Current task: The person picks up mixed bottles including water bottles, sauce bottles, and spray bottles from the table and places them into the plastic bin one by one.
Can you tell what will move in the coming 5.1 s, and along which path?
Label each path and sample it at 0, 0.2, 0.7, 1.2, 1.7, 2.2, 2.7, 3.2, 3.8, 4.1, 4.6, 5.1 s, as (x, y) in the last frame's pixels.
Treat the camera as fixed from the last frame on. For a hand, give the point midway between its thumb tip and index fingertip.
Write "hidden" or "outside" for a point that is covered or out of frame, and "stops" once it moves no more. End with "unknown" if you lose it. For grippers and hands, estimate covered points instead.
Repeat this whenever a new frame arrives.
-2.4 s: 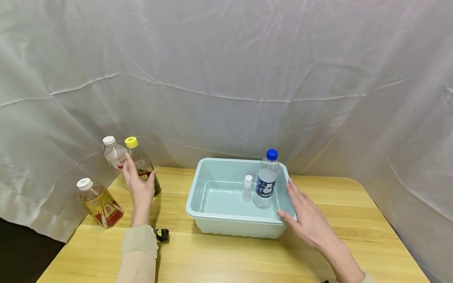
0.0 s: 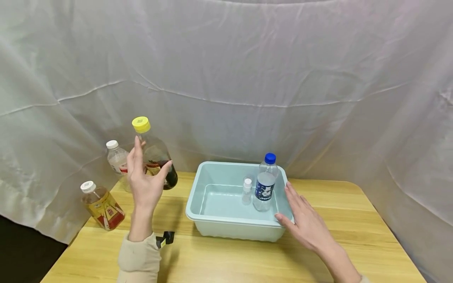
yellow-capped dark sauce bottle: (156, 156) (163, 155) (179, 153) (202, 156) (220, 164) (227, 172) (232, 177) (232, 178) stops
left hand: (156, 151) (162, 151) (179, 149) (202, 153) (221, 157) (230, 165) (234, 171) (234, 171) (234, 173) (234, 173) (227, 165) (208, 164)

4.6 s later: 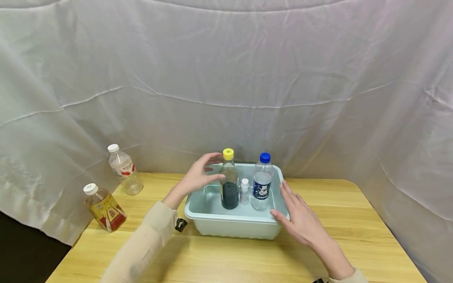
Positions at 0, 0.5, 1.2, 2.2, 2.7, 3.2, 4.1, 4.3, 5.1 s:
bottle with yellow and red label: (105, 208) (105, 208) (105, 208) (105, 208) (105, 205) (106, 205) (113, 192) (118, 188) (136, 179)
left hand: (224, 165) (205, 165) (158, 173) (93, 197) (98, 197) (99, 198) (107, 184) (111, 181) (131, 172)

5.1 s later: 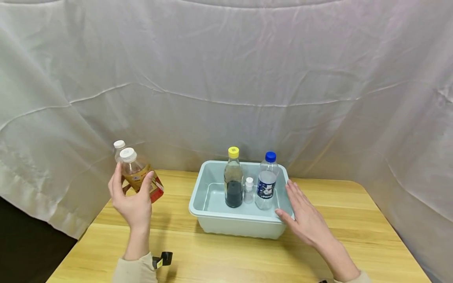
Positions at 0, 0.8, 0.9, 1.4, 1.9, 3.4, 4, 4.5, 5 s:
bottle with yellow and red label: (142, 176) (175, 173) (181, 174) (204, 175) (231, 179) (263, 192) (263, 197) (264, 200) (264, 201)
left hand: (137, 168) (171, 165) (178, 165) (203, 167) (232, 172) (265, 184) (264, 188) (264, 193) (264, 192)

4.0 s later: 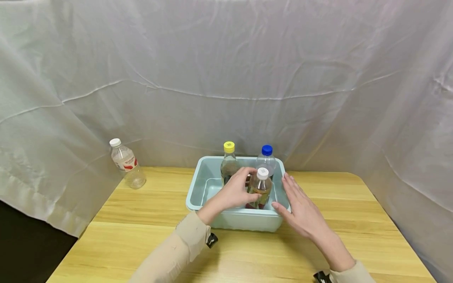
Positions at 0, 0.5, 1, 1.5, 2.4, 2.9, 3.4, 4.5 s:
left hand: (260, 183) (261, 187) (260, 187) (259, 184) (225, 168) (177, 157) (142, 154) (121, 153)

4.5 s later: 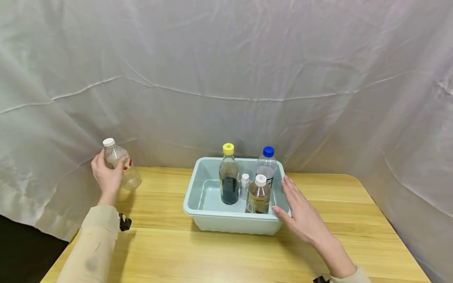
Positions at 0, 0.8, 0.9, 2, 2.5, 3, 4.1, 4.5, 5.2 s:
clear water bottle with red and white label: (121, 164) (121, 164) (124, 165) (136, 165) (147, 162) (152, 158) (173, 159) (191, 164) hidden
left hand: (115, 153) (117, 154) (119, 155) (131, 158) (142, 156) (146, 152) (168, 155) (187, 159) unknown

